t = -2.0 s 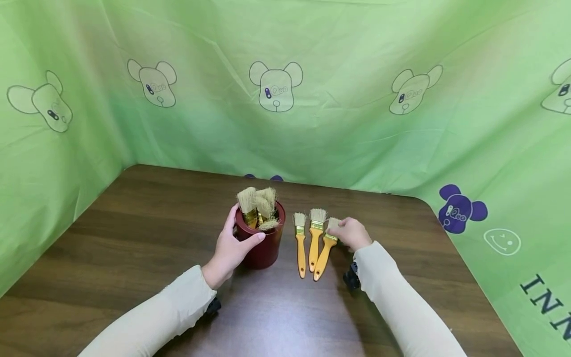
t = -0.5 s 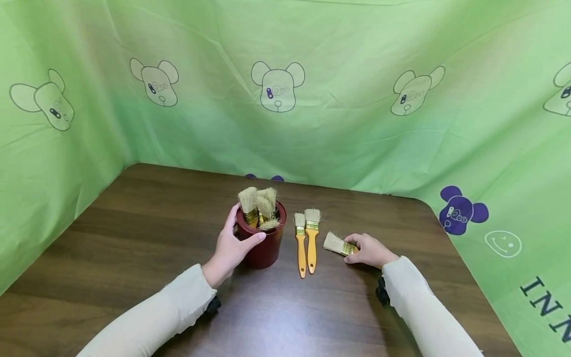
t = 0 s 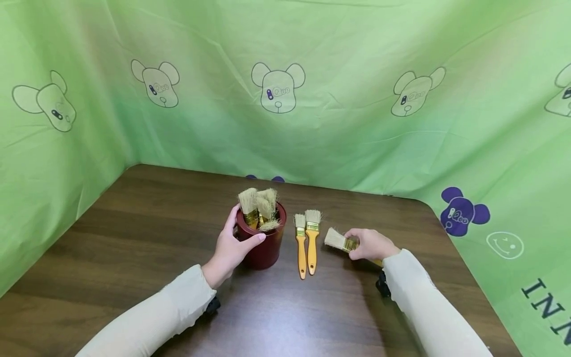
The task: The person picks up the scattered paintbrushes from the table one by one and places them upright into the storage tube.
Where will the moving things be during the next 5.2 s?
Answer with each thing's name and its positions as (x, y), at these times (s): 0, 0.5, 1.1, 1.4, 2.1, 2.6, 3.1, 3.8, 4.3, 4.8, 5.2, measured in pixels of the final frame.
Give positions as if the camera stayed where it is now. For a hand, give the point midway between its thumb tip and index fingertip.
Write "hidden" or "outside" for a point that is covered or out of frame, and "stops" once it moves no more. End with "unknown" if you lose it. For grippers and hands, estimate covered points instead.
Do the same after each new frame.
wide paintbrush with orange handle: (356, 249) (357, 226) (318, 178) (288, 166) (266, 183) (262, 218) hidden hidden hidden hidden hidden
wide paintbrush with orange handle: (312, 241) (312, 241) (312, 241) (312, 241) (312, 241) (312, 241) (312, 241) (316, 243) (335, 254) (350, 269) (348, 267)
right hand: (364, 247) (361, 221) (333, 169) (303, 156) (280, 169) (281, 185) (323, 198) (331, 242) (355, 262) (373, 276) (356, 261)

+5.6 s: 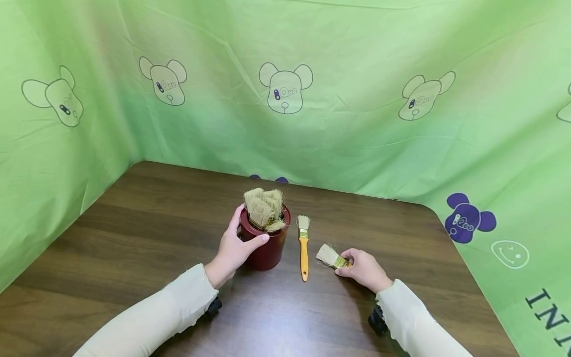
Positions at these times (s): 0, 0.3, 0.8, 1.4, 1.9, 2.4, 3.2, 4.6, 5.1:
wide paintbrush with orange handle: (351, 268) (350, 270) (349, 275) (343, 255) (337, 229) (322, 193) (294, 174) (284, 207) (279, 214)
right hand: (353, 266) (354, 269) (355, 274) (347, 246) (346, 222) (334, 183) (312, 161) (300, 197) (304, 196)

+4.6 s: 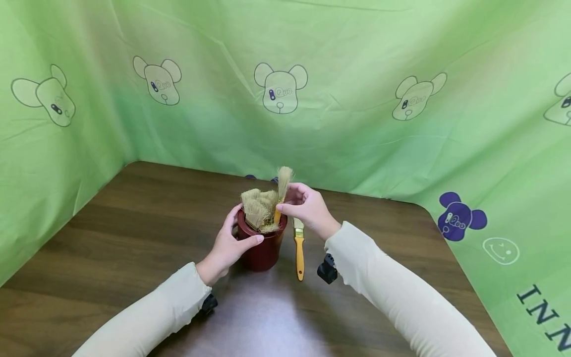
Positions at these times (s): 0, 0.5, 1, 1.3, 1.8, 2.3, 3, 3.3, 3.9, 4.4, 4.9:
narrow paintbrush with orange handle: (300, 247) (300, 247) (300, 247) (300, 247) (304, 248) (320, 261) (333, 265) (332, 265) (330, 263) stops
right hand: (296, 197) (300, 196) (317, 207) (316, 231) (321, 253) (343, 268) (343, 251) (339, 256) (334, 257) stops

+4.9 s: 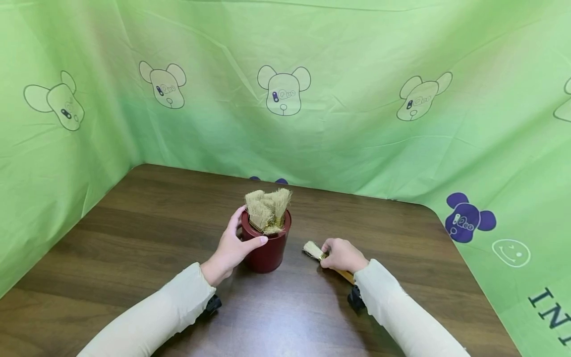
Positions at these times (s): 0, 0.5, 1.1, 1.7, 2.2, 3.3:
narrow paintbrush with orange handle: (332, 264) (336, 251) (335, 236) (330, 211) (320, 191) (294, 196)
right hand: (339, 260) (341, 242) (343, 224) (341, 201) (338, 179) (312, 187)

